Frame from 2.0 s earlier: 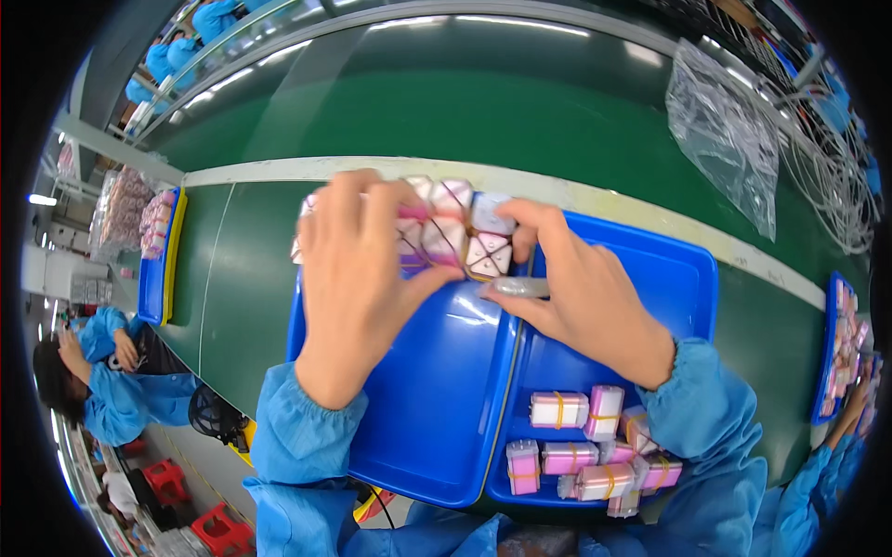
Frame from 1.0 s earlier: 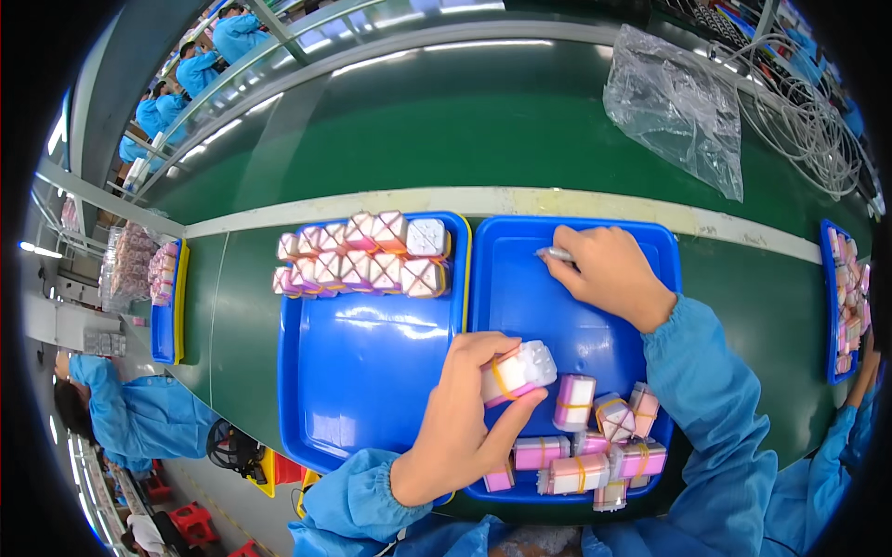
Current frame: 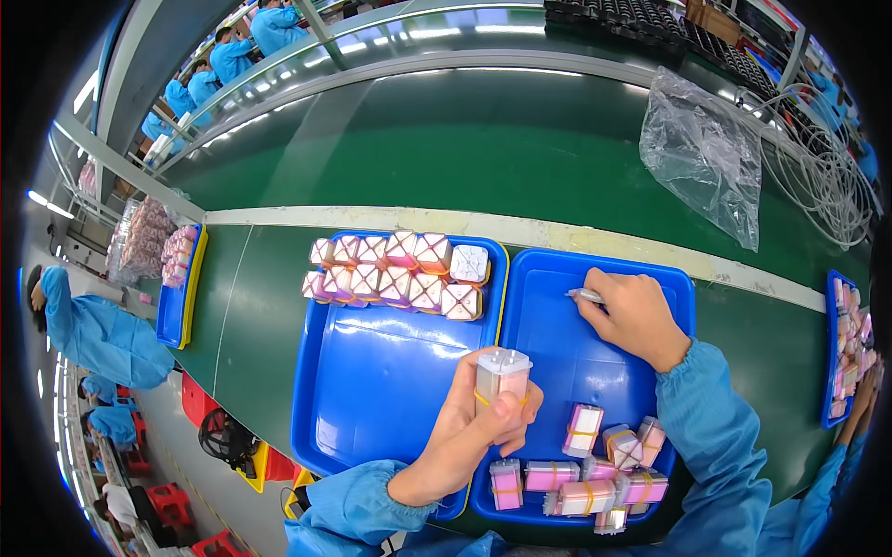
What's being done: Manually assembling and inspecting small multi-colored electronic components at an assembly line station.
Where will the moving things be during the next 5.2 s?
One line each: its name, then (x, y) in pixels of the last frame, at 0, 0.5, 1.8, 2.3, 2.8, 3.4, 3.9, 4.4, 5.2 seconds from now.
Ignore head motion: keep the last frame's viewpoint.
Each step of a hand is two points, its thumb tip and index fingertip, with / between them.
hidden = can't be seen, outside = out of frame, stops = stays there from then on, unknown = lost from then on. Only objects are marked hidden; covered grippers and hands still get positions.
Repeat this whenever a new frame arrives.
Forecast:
silver pen-shaped tool: (588, 295) (590, 295) hidden (575, 316) (563, 365) (567, 323) (566, 323) (567, 320) (593, 345)
rubber-banded pink and white component bundle: (502, 386) (512, 398) (304, 348) (326, 311) (320, 315) stops
rubber-banded pink and white component bundle: (583, 430) (583, 430) (554, 421) (574, 347) (552, 395) (524, 374) (529, 380) (533, 371) (520, 379)
left hand: (498, 389)/(516, 364) (508, 407)/(531, 365) (310, 380)/(288, 340) (311, 320)/(319, 298) (532, 426)/(514, 362) (552, 405)/(530, 348) (542, 389)/(547, 354) (549, 383)/(554, 324) (517, 407)/(545, 351)
right hand: (580, 301)/(595, 295) (580, 302)/(596, 294) (552, 450)/(545, 400) (572, 372)/(585, 317) (551, 416)/(550, 346) (571, 334)/(573, 303) (572, 334)/(575, 309) (572, 335)/(573, 309) (583, 364)/(587, 348)

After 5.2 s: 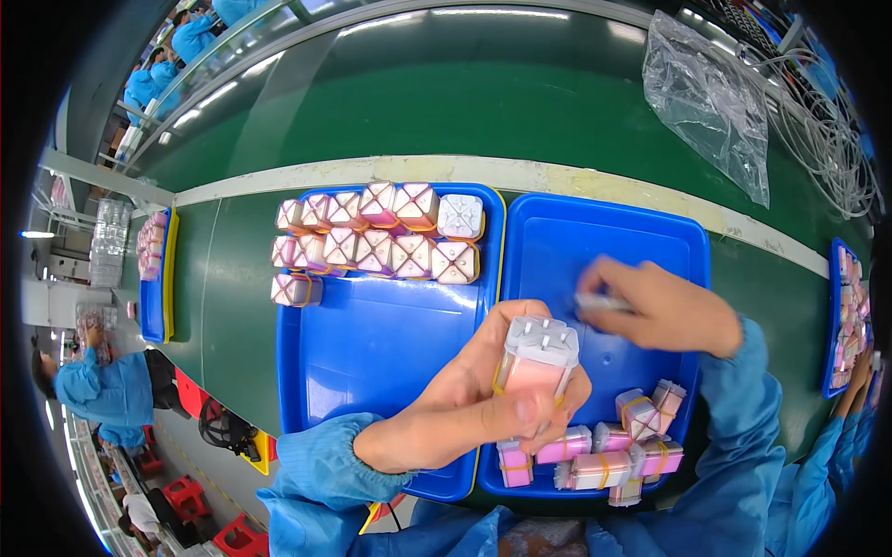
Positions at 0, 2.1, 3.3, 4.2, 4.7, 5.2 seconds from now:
silver pen-shaped tool: (602, 302) (583, 246) (638, 299) (614, 260) stops
rubber-banded pink and white component bundle: (535, 368) (324, 297) (309, 290) stops
rubber-banded pink and white component bundle: (638, 415) (551, 270) (503, 351) (505, 362) (512, 382) (522, 396)
rubber-banded pink and white component bundle: (668, 405) (668, 405) (600, 316) (575, 363) stops
left hand: (534, 404)/(559, 322) (325, 318)/(328, 279) (527, 369)/(535, 318) (515, 390)/(556, 337) (537, 423)/(543, 349) (543, 430)/(523, 352)
right hand: (592, 324)/(595, 305) (553, 289)/(561, 258) (617, 321)/(647, 316) (595, 280)/(625, 311) stops

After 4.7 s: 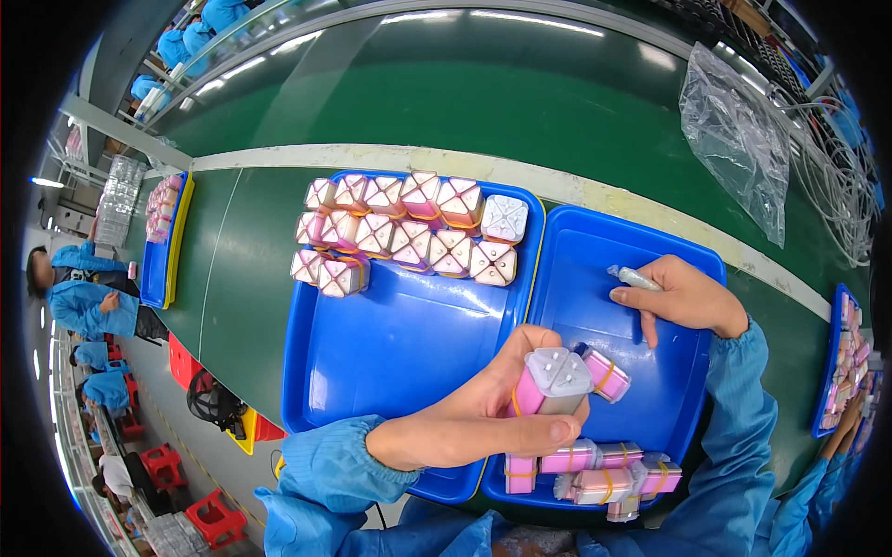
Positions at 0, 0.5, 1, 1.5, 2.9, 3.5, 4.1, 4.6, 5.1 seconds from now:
silver pen-shaped tool: (637, 278) (635, 279) (628, 315) (597, 323) (583, 284) (585, 285) (584, 284) (587, 307) (580, 352)
rubber-banded pink and white component bundle: (552, 386) (563, 400) (560, 420) (374, 311) (375, 283) stops
rubber-banded pink and white component bundle: (605, 375) (605, 375) (605, 375) (593, 349) (602, 357) (599, 391) (581, 454) (574, 470) (540, 452)
left hand: (566, 429)/(575, 358) (566, 437)/(566, 357) (567, 450)/(565, 384) (364, 341)/(365, 298) (602, 368)/(581, 310) (617, 420)/(599, 333) (595, 430)/(614, 391) (605, 463)/(589, 420) (563, 437)/(552, 404)
right hand: (617, 295)/(638, 326) (616, 296)/(639, 325) (613, 346)/(635, 329) (590, 389)/(595, 335) (573, 302)/(580, 261) (576, 303)/(581, 263) (574, 299)/(578, 264) (580, 319)/(578, 280) (556, 484)/(568, 439)

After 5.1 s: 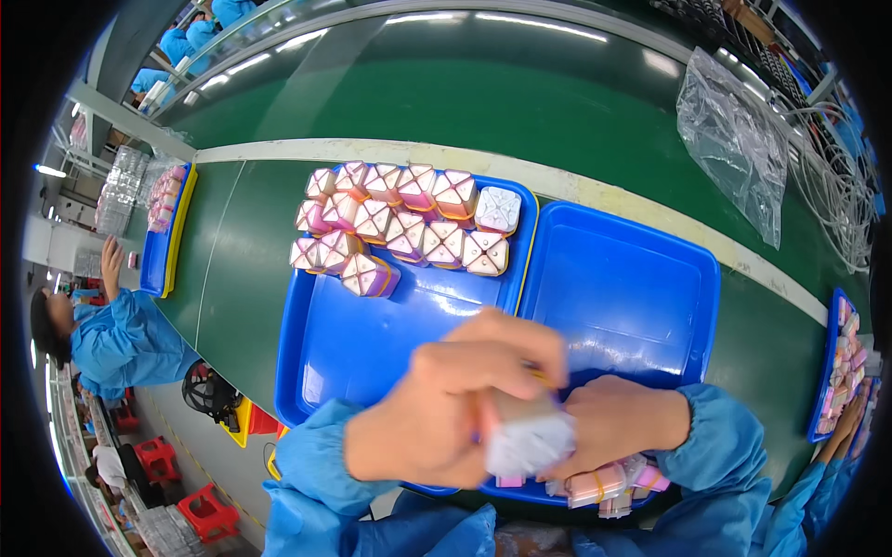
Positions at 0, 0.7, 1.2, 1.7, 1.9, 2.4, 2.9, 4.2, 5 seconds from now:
silver pen-shaped tool: (572, 345) (557, 405) (583, 352) (588, 328) (577, 320) (604, 288) (689, 274) (578, 282) (578, 285)
rubber-banded pink and white component bundle: (527, 429) (414, 290) (420, 278) stops
rubber-banded pink and white component bundle: hidden (576, 425) (597, 346) (537, 343) (532, 347) (567, 382) (573, 345) (518, 327) (539, 344)
left hand: (553, 425)/(540, 381) (394, 312)/(413, 288) (556, 386)/(552, 326) (561, 385)/(551, 304) (550, 387)/(506, 357) (536, 415)/(553, 334) (577, 395)/(566, 307) (529, 331)/(531, 272) (535, 344)/(548, 299)
right hand: (546, 478)/(559, 433) (573, 454)/(587, 405) (592, 375)/(602, 345) (563, 357)/(539, 342) (559, 355)/(536, 336) (566, 301)/(562, 314) (641, 268)/(630, 282) (582, 293)/(596, 282) (583, 295)/(598, 283)

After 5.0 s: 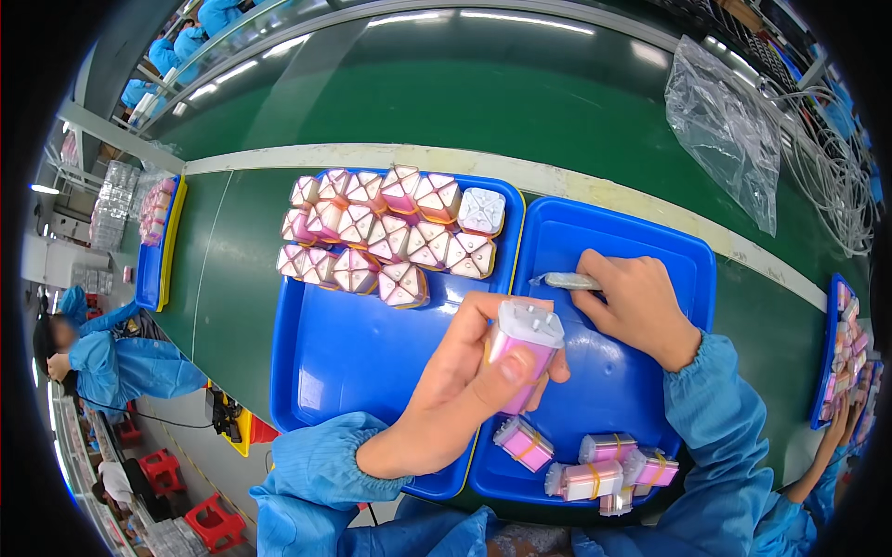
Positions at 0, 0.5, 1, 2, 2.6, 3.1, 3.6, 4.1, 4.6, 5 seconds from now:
rubber-banded pink and white component bundle: (520, 354) (514, 349) (517, 353) (518, 355) (505, 343) (512, 341) (516, 345) (502, 339) (513, 349) (499, 351)
left hand: (521, 350)/(537, 300) (517, 339)/(531, 303) (520, 349)/(535, 307) (524, 353)/(538, 311) (530, 358)/(513, 289) (527, 340)/(517, 286) (529, 346)/(536, 289) (508, 333)/(520, 289) (517, 347)/(543, 301) (467, 325)/(535, 313)

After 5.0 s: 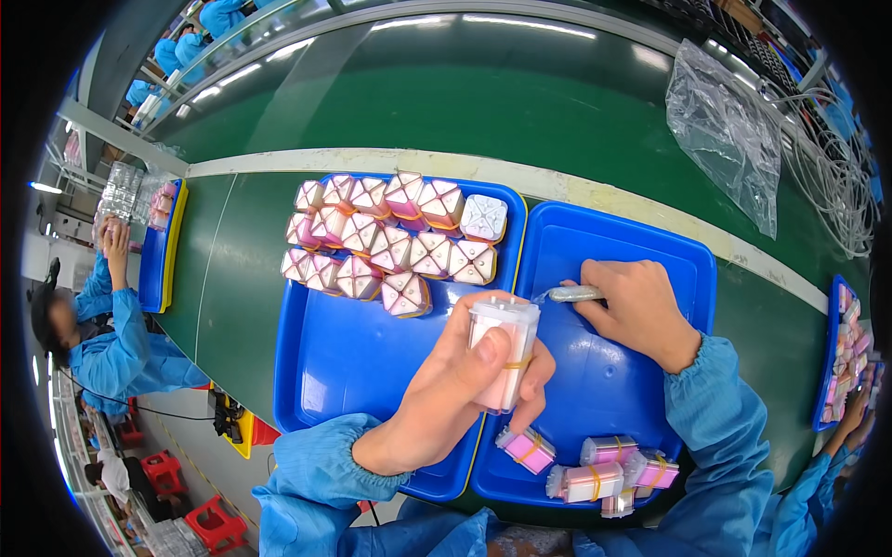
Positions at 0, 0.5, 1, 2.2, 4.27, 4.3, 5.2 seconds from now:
silver pen-shaped tool: (574, 294) (658, 298) (630, 415) (640, 423) (651, 329) (646, 316) (604, 366)
rubber-banded pink and white component bundle: (500, 354) (525, 377) (542, 413) (541, 415) (500, 370) (519, 377) (545, 394)
left hand: (468, 328)/(535, 316) (490, 345)/(559, 330) (502, 383)/(567, 362) (502, 398)/(570, 376) (523, 392)/(520, 319) (529, 388)/(535, 326) (546, 423)/(557, 350)
right hand: (579, 303)/(595, 291) (623, 243)/(619, 315) (804, 444)/(626, 436) (813, 432)/(645, 455) (601, 331)/(604, 273) (610, 321)/(614, 272) (579, 398)/(589, 366)

